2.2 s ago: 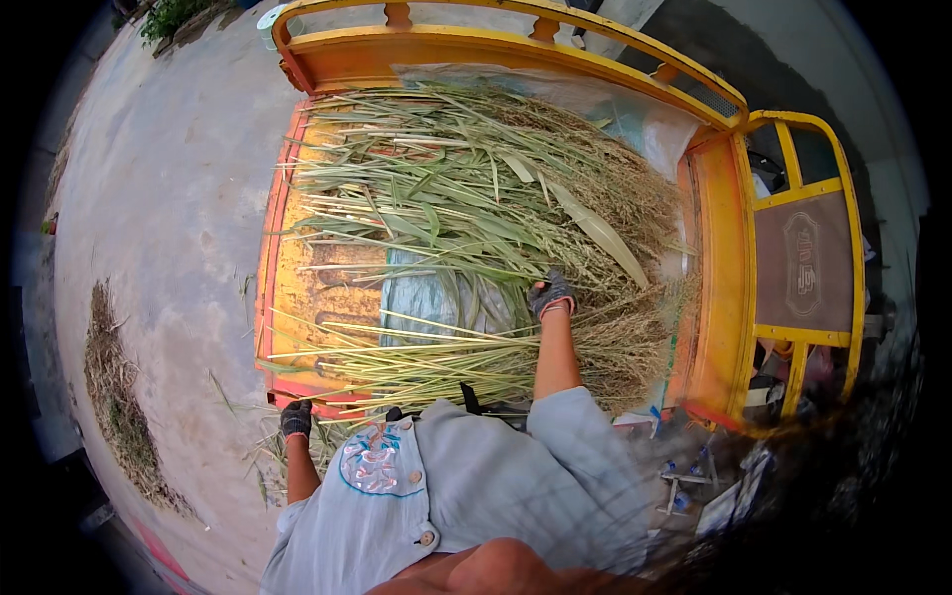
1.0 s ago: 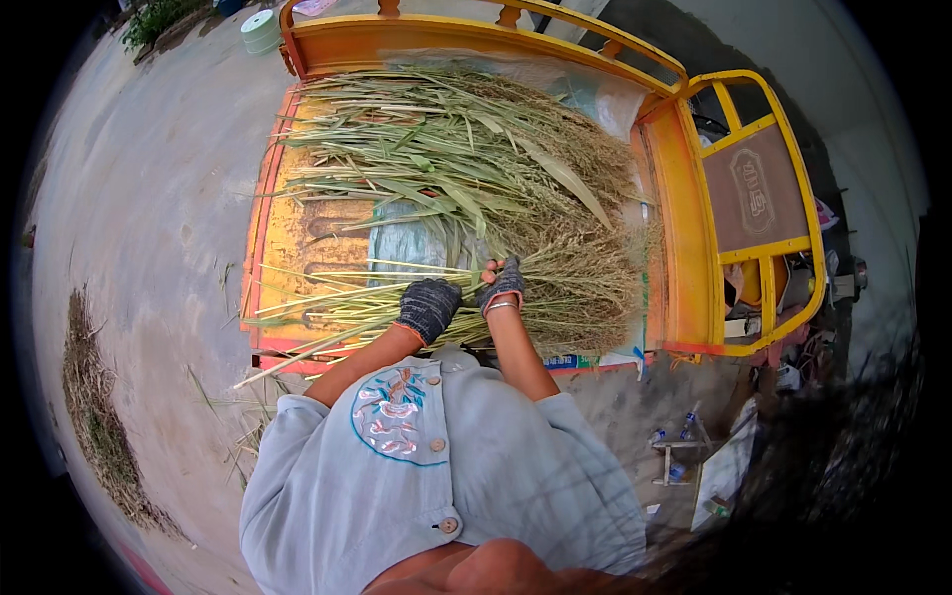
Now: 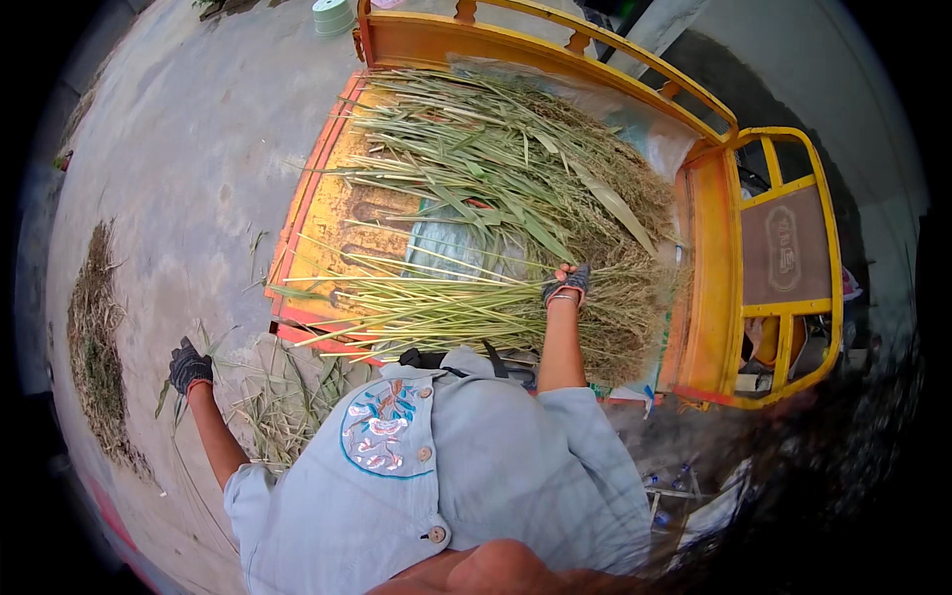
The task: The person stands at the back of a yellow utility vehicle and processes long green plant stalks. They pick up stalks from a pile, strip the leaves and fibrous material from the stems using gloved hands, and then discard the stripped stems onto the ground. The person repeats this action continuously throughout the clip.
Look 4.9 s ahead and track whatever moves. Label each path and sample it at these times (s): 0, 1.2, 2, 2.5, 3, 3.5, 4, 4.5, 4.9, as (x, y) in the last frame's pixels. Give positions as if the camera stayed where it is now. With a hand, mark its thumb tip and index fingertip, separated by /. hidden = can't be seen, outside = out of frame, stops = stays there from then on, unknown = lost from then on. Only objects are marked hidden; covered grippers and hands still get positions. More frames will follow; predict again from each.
thin green stalk with seed head: hidden hidden hidden (476, 241) (466, 240) (485, 232) (501, 238) (450, 263) (469, 263)
left hand: (203, 358)/(182, 341) (260, 333)/(237, 317) (469, 288)/(470, 287) (458, 282)/(452, 271) (457, 239)/(463, 238) (397, 211)/(406, 217) (202, 303)/(205, 307) (371, 218)/(377, 218) (181, 291)/(190, 281)
right hand: (586, 272)/(576, 271) (555, 278)/(549, 281) (536, 240)/(540, 236) (516, 221)/(516, 216) (475, 253)/(480, 246) (488, 284)/(488, 276) (514, 304)/(510, 291) (480, 321)/(473, 306) (504, 303)/(519, 301)

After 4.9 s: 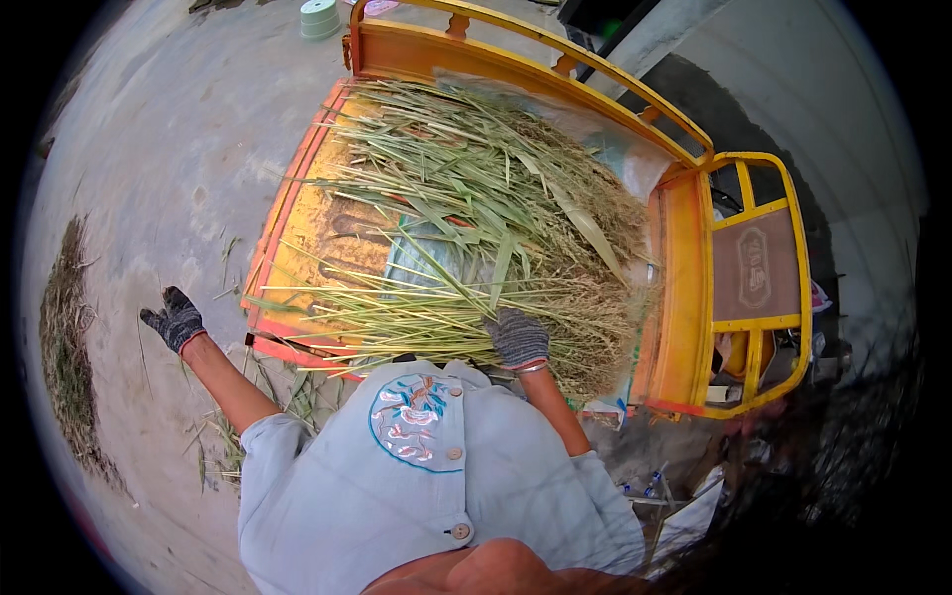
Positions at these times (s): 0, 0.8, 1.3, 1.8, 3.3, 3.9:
pile of leafy stalks: (491, 178) (491, 178) (491, 178) (491, 178) (472, 165) (479, 154)
left hand: (161, 296)/(169, 286) (182, 296)/(185, 297) (289, 404)/(283, 407) (424, 325)/(423, 296) (399, 211)/(396, 186) (424, 228)/(428, 216)
right hand: (488, 322)/(502, 321) (490, 334)/(499, 322) (469, 270)/(484, 259) (453, 269)/(457, 254) (507, 220)/(511, 214) (498, 220)/(505, 203)

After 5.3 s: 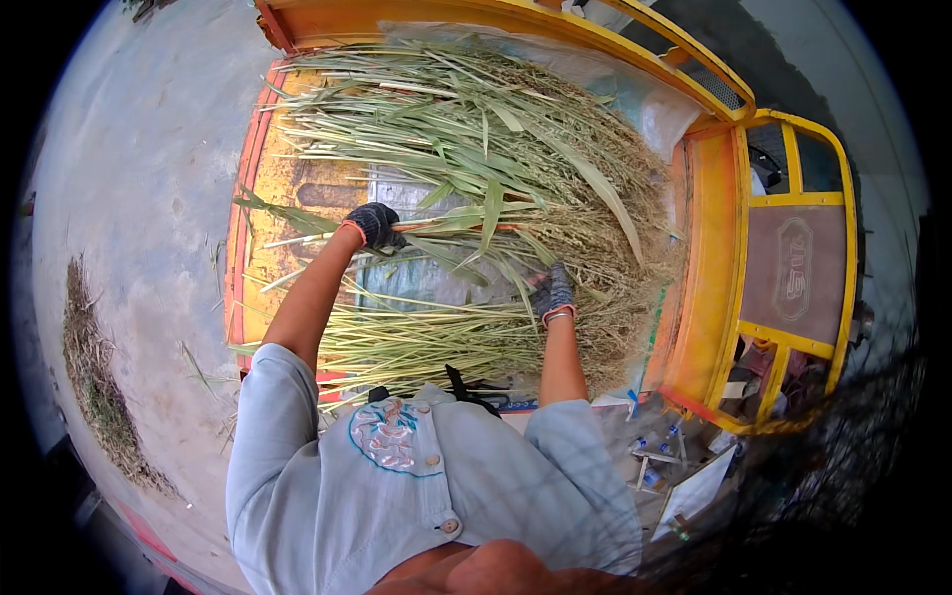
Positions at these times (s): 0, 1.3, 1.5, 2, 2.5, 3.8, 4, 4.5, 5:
black scissors: hidden hidden hidden (470, 382) (465, 396) (440, 369) (433, 369) (418, 370) (375, 371)
red-stemmed stalk: (503, 228) (431, 233) (431, 233) (431, 233) (431, 233) (431, 233) (431, 233) (435, 244) (445, 313)
left hand: (403, 245)/(394, 229) (316, 382)/(305, 371) (322, 407)/(316, 400) (300, 388)/(296, 384) (295, 328)/(292, 322) (201, 337)/(180, 334) (280, 264)/(277, 258) (343, 248)/(338, 240) (357, 354)/(354, 345)
right hand: (561, 265)/(550, 272) (459, 353)/(461, 349) (443, 329)/(442, 338) (488, 386)/(495, 373) (476, 399)/(482, 392) (444, 365)/(435, 369) (427, 370)/(426, 368) (397, 389)/(411, 370) (355, 383)/(371, 368)

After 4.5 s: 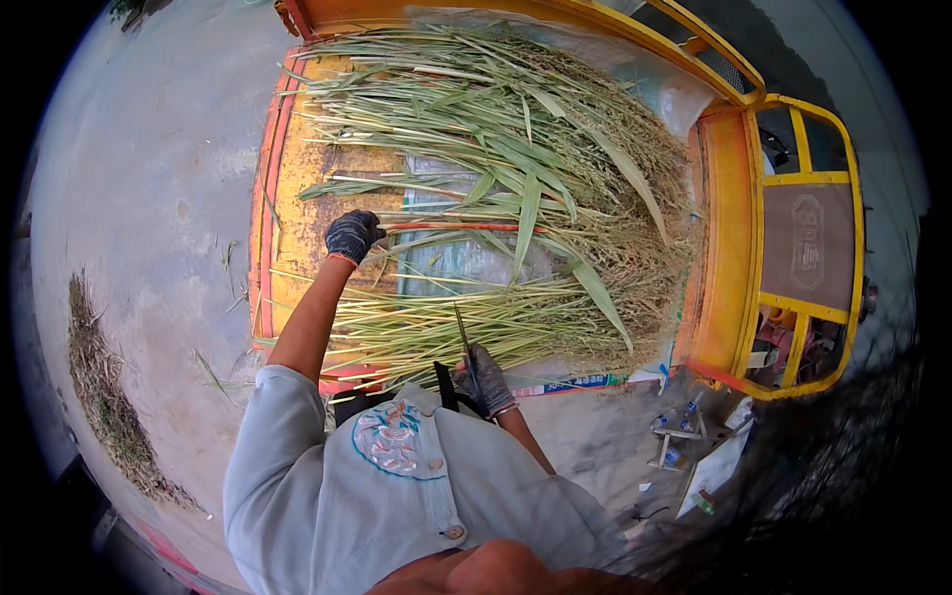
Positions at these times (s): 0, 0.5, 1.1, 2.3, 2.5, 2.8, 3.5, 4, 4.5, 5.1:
black scissors: (469, 354) (425, 359) (434, 368) (423, 361) (416, 362) (404, 363) (425, 368) (458, 352) (444, 339) (418, 355)
red-stemmed stalk: (476, 226) (489, 301) (469, 270) stops
pale green stalk: hidden hidden hidden hidden hidden hidden hidden (462, 226) (453, 246) (459, 288)
left hand: (381, 234)/(374, 227) (406, 343)/(400, 334) (402, 353)/(397, 352) (355, 306)/(351, 298) (368, 328)/(364, 320) (383, 346)/(378, 343) (246, 315)/(249, 314) (399, 229)/(395, 220) (388, 277)/(383, 266) (387, 347)/(381, 338)
right hand: (451, 375)/(462, 354) (406, 373)/(419, 356) (426, 382)/(434, 375) (406, 379)/(417, 363) (400, 378)/(411, 359) (389, 376)/(403, 361) (410, 378)/(423, 368) (441, 359)/(455, 353) (429, 358)/(441, 339) (403, 367)/(416, 353)

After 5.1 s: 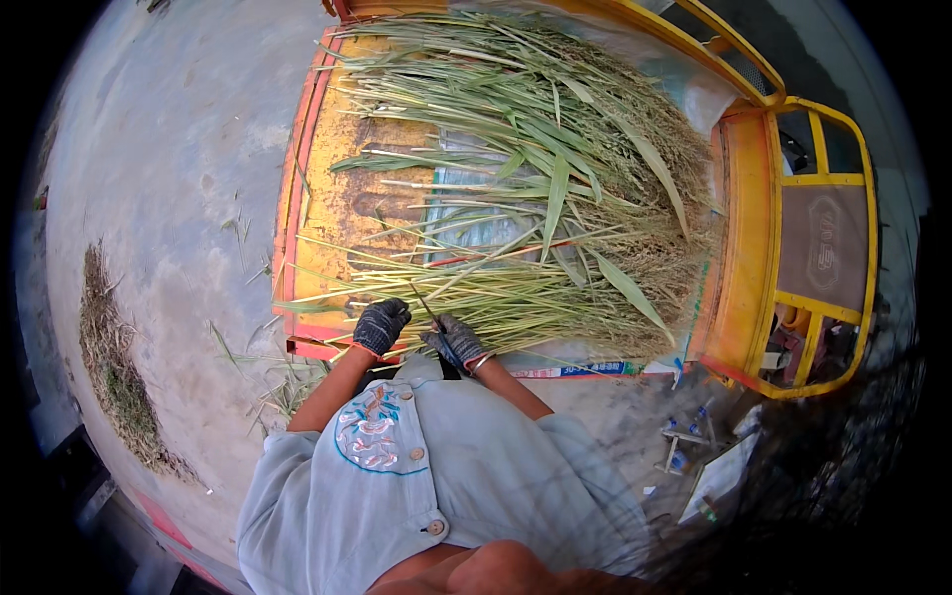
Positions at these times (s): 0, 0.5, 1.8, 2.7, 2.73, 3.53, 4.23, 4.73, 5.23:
black scissors: (439, 327) (436, 341) (525, 285) (433, 318) (429, 320) (412, 327) (496, 321) (505, 331) (508, 345)
slender stalk with narrow leaf: hidden hidden (488, 216) (471, 240) (469, 243) (486, 256) (522, 241) hidden hidden
small bunch of green stalks: hidden hidden hidden hidden hidden (458, 220) (465, 197) (521, 241) (518, 238)
left hand: (409, 316)/(403, 308) (320, 310)/(311, 303) (403, 212)/(401, 205) (353, 263)/(352, 248) (354, 275)/(353, 259) (383, 305)/(379, 298) (389, 189)/(380, 183) (462, 247)/(466, 243) (456, 238)/(465, 230)
right hand: (424, 338)/(437, 326) (430, 356)/(442, 339) (502, 291)/(520, 285) (419, 344)/(435, 315) (411, 347)/(428, 315) (395, 340)/(408, 329) (476, 328)/(490, 321) (483, 334)/(500, 326) (490, 350)/(505, 342)

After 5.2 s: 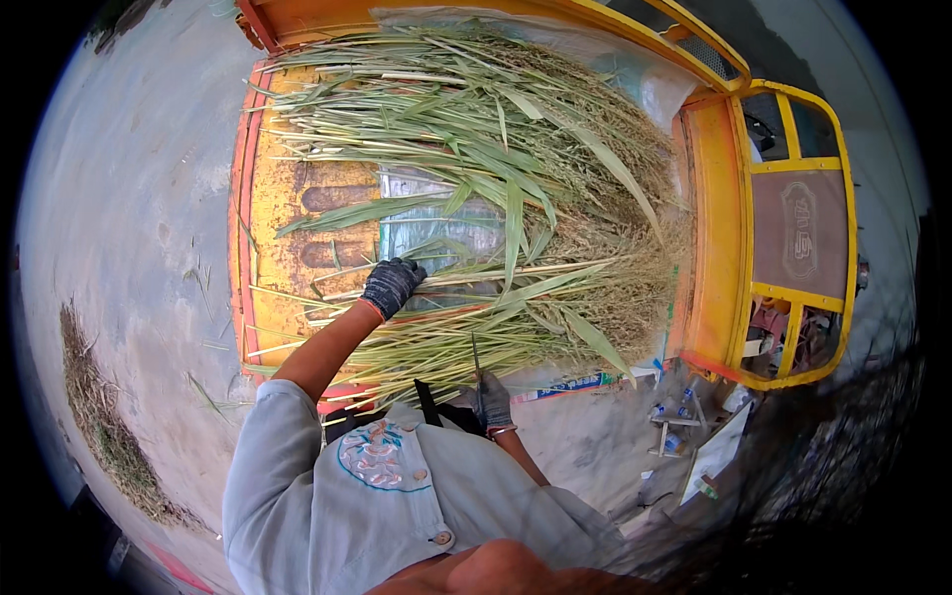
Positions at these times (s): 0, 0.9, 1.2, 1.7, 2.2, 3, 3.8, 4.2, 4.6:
black scissors: (479, 379) (491, 396) (493, 382) (508, 384) stops
small bunch of green stalks: (476, 272) (471, 260) (433, 257) stops
green stalk with broad leaf: hidden hidden hidden (523, 272) (523, 272) (539, 284) (572, 328) (536, 321) (508, 326)
left hand: (411, 281)/(420, 270) (427, 248)/(422, 240) (432, 331)/(433, 304) (407, 415)/(406, 395) (369, 409)/(355, 397) (415, 348)/(401, 326) (518, 392)/(520, 366) (485, 352)/(487, 333) (472, 362)/(457, 348)
right hand: (461, 388)/(476, 377) (496, 385)/(494, 387) (502, 381)/(502, 380) (554, 370)/(547, 372) (475, 347)/(477, 344) (565, 306)/(578, 286) (620, 324)/(631, 310) (566, 342)/(576, 323) (574, 339)/(579, 326)

